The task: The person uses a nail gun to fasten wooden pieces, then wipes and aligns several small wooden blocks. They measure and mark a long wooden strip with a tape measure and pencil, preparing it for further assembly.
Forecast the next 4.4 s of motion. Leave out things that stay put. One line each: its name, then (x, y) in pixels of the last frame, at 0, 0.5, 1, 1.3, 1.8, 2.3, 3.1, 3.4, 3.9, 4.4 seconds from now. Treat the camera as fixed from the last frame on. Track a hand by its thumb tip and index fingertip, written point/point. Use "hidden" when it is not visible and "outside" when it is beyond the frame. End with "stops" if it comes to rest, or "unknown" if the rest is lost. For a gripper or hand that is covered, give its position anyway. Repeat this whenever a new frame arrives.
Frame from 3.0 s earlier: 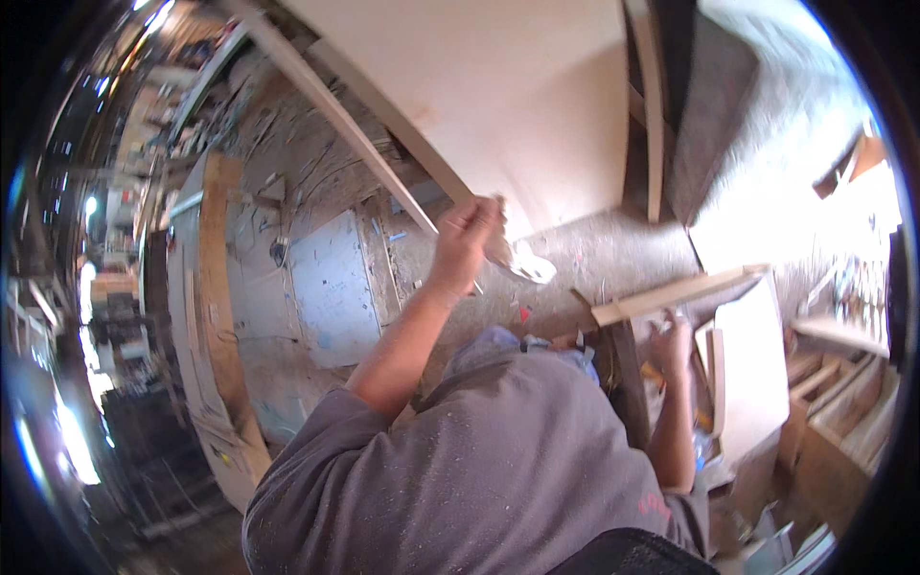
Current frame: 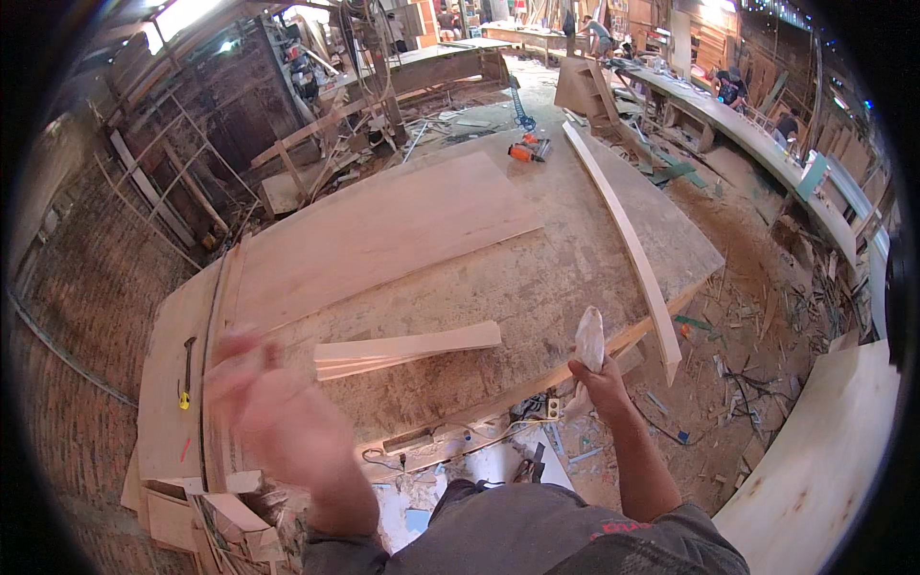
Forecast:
white plastic glue bag: (589, 345) (575, 312) (566, 321) (592, 335) (593, 328) (570, 304) (569, 202) (538, 166) (507, 143) (508, 140)
bundle of short wooden strips: (407, 349) (407, 349) (407, 349) (412, 346) (410, 258) (391, 225) (416, 228) (417, 225) (429, 222) (441, 223)
left hand: (267, 412)/(250, 374) (436, 356)/(430, 346) (470, 360)/(453, 312) (464, 358)/(455, 330) (428, 261)/(412, 244) (415, 224)/(406, 206) (445, 242)/(430, 211) (456, 249)/(434, 212) (469, 250)/(446, 210) (478, 256)/(455, 214)
right hand: (572, 368)/(575, 356) (558, 316)/(558, 323) (556, 324)/(560, 318) (599, 319)/(590, 329) (599, 311)/(592, 323) (571, 283)/(567, 283) (563, 181)/(559, 175) (523, 148)/(521, 148) (503, 155)/(495, 143) (501, 154)/(495, 139)

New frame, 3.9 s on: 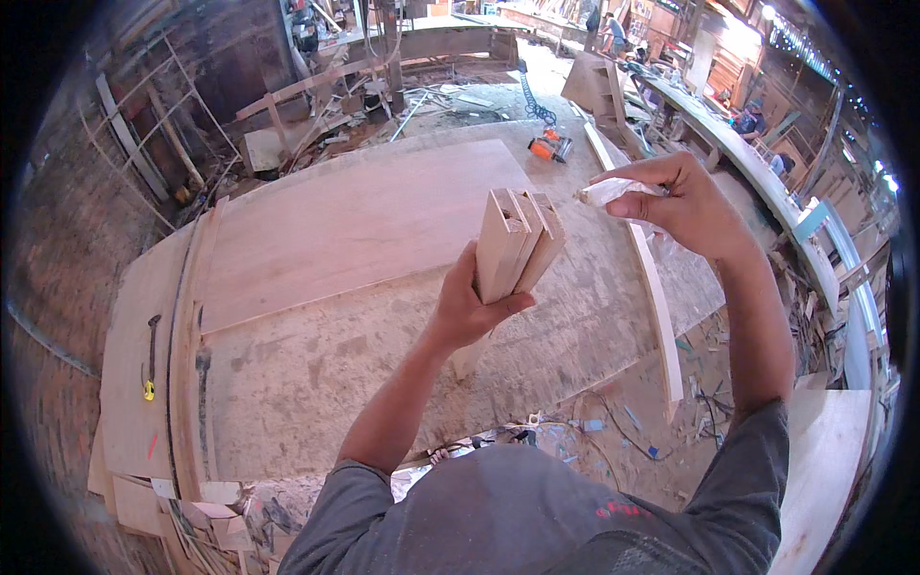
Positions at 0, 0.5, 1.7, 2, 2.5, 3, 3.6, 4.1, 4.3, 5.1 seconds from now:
white plastic glue bag: (621, 194) (631, 196) (649, 196) (652, 199) (649, 200) (656, 289) (562, 350) (540, 327) (551, 327) (544, 367)
bundle of short wooden strips: (503, 270) (519, 276) (541, 271) (545, 274) (548, 274) (429, 339) (419, 367) stops
left hand: (532, 302)/(505, 242) (543, 311)/(514, 248) (561, 311)/(534, 261) (565, 312)/(539, 261) (567, 312)/(542, 257) (497, 336)/(486, 305) (553, 339)/(555, 292) (541, 332)/(553, 318) (542, 333)/(551, 321) (540, 365)/(541, 370)
right hand: (615, 211)/(602, 187) (621, 213)/(610, 187) (631, 214)/(623, 200) (635, 217)/(630, 203) (628, 214)/(629, 203) (649, 245)/(637, 252) (586, 305)/(548, 340) (570, 308)/(560, 301) (564, 330)/(560, 316) (559, 373)/(554, 365)

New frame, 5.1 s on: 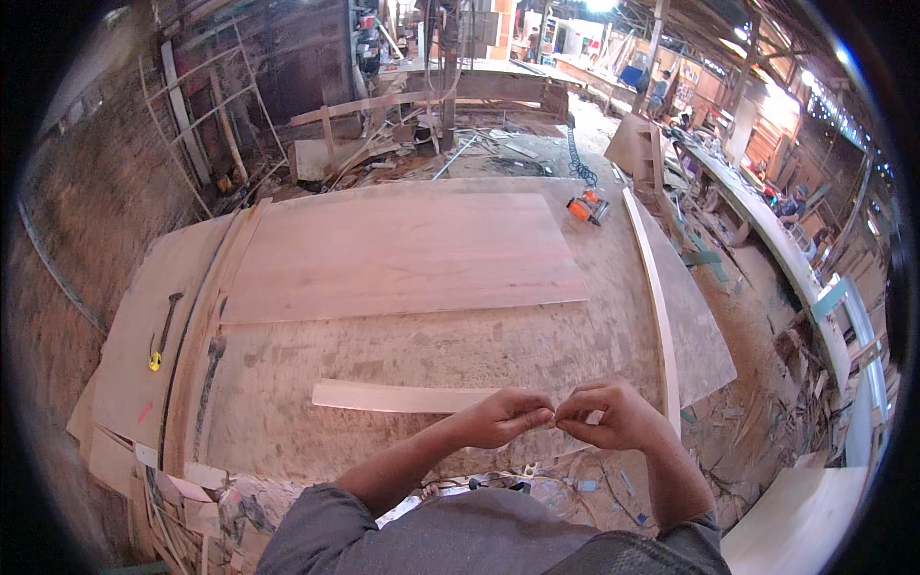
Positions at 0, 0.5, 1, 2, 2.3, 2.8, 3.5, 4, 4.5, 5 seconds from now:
white plastic glue bag: (552, 418) (578, 411) (577, 393) (616, 425) (639, 444) (645, 425) (628, 364) stops
bundle of short wooden strips: (424, 400) (424, 400) (424, 400) (424, 400) (430, 402) (463, 386) (510, 376) (512, 379) (514, 381) (522, 380)
left hand: (549, 417)/(548, 421) (580, 408)/(572, 411) (593, 366)/(588, 370) (514, 415)/(503, 368) (479, 419)/(476, 390) (493, 400)/(486, 373) (522, 398)/(514, 363) (527, 400)/(516, 367) (528, 399)/(516, 369) (534, 400)/(524, 368)
right hand: (565, 426)/(562, 418) (595, 414)/(602, 411) (658, 381)/(662, 382) (616, 415)/(608, 420) (635, 441)/(635, 435) (652, 424)/(648, 406) (633, 343)/(620, 335) (614, 360)/(612, 338) (613, 351)/(611, 343) (614, 354)/(611, 349)

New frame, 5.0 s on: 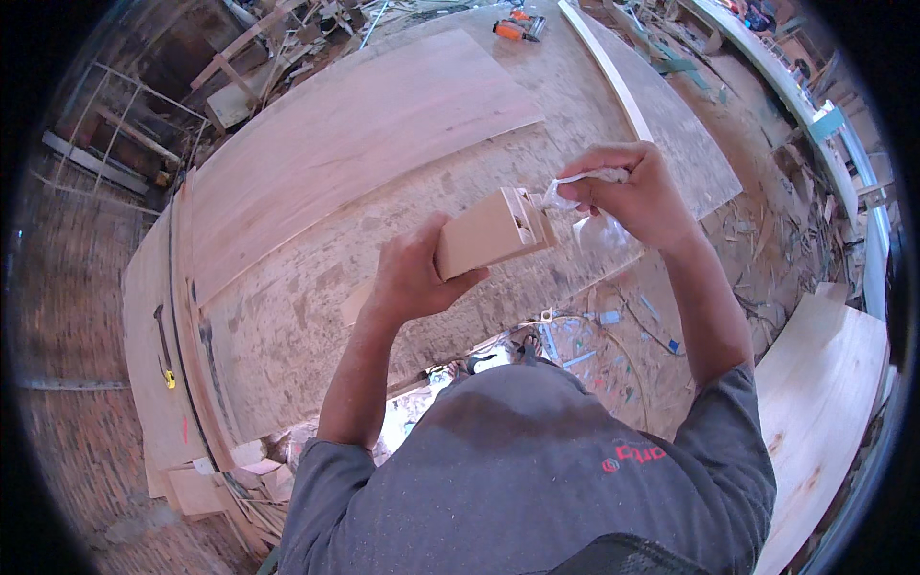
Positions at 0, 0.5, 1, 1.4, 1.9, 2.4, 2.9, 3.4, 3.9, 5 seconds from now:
white plastic glue bag: (589, 190) (619, 236) (615, 372) (613, 505) outside outside outside outside outside outside
bundle of short wooden strips: (448, 256) (402, 277) (418, 277) stops
left hand: (484, 269)/(459, 233) (468, 280)/(459, 242) (623, 343)/(645, 337) (620, 506)/(624, 508) outside outside outside outside outside outside
right hand: (566, 189)/(562, 183) (618, 202)/(610, 197) (640, 337)/(627, 327) (590, 515)/(590, 506) outside outside outside outside outside outside

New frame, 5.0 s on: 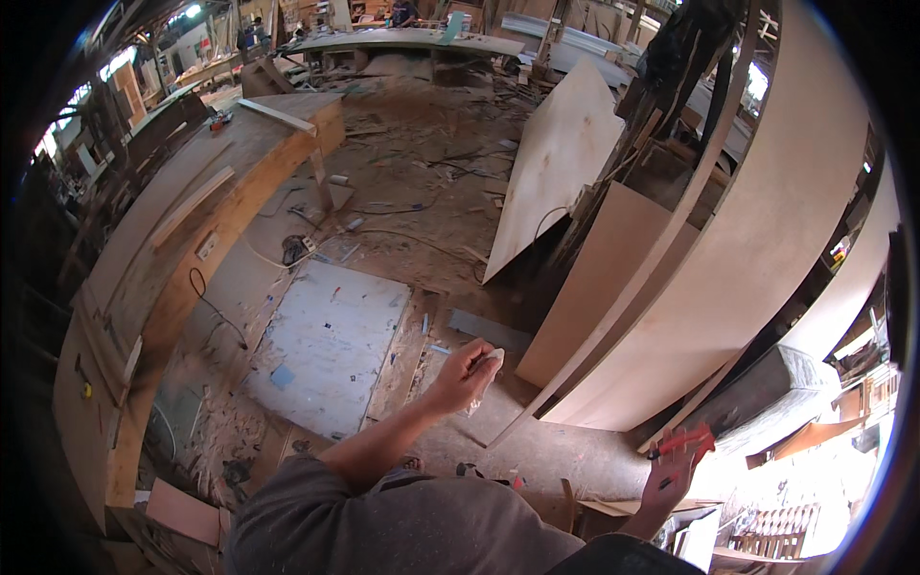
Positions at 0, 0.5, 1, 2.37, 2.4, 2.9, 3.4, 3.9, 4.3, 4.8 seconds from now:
white plastic glue bag: (483, 374) (493, 382) (541, 367) (560, 425) (562, 426) (500, 393) (544, 417) (581, 424) (593, 431) (478, 405)
red-handled pliers: (681, 443) (655, 407) (618, 410) (629, 433) (631, 432) (670, 412) (615, 529) (662, 546) (685, 539) hidden
left hand: (498, 362)/(493, 368) (503, 365)/(499, 370) (549, 373)/(539, 374) (558, 425)/(545, 429) (559, 425)/(546, 429) (507, 358)/(502, 370) (556, 374)/(548, 385) (587, 391)/(580, 400) (593, 408)/(588, 417) (468, 389)/(478, 380)
right hand: (693, 456)/(698, 435) (647, 412)/(642, 395) (601, 428)/(601, 414) (628, 440)/(620, 413) (634, 437)/(626, 410) (663, 433)/(665, 429) (583, 525)/(579, 524) (647, 550)/(645, 550) (601, 468)/(600, 457) (473, 435)/(460, 405)

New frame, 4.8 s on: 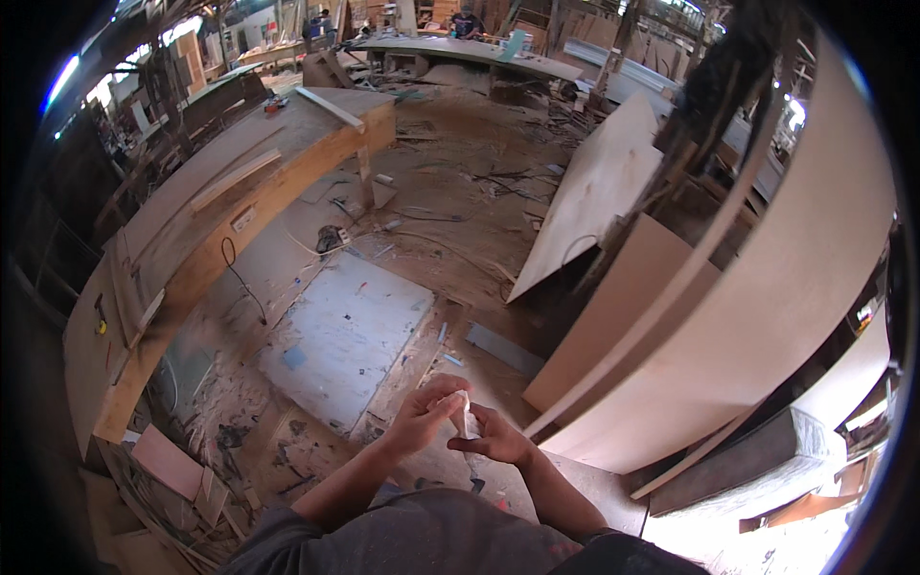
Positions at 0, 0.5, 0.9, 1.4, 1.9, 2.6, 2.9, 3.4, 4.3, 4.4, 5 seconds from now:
white plastic glue bag: (463, 414) (433, 329) (397, 244) (327, 163) (333, 165) (282, 130) (275, 133) (285, 135) (293, 138) (290, 135) (276, 125)
left hand: (454, 395)/(466, 389) (275, 319)/(279, 316) (268, 281)/(267, 280) (243, 218)/(237, 215) (259, 167)/(248, 156) (289, 132)/(291, 138) (283, 136)/(283, 137) (278, 142)/(277, 145) (257, 172)/(253, 166) (254, 165)/(250, 159) (247, 157)/(244, 150)
right hand: (452, 443)/(447, 412) (438, 301)/(431, 310) (398, 226)/(400, 227) (337, 144)/(333, 154) (335, 152)/(339, 156) (276, 121)/(278, 127) (267, 134)/(272, 137) (280, 132)/(280, 137) (291, 133)/(291, 139) (287, 130)/(287, 135) (272, 125)/(272, 130)

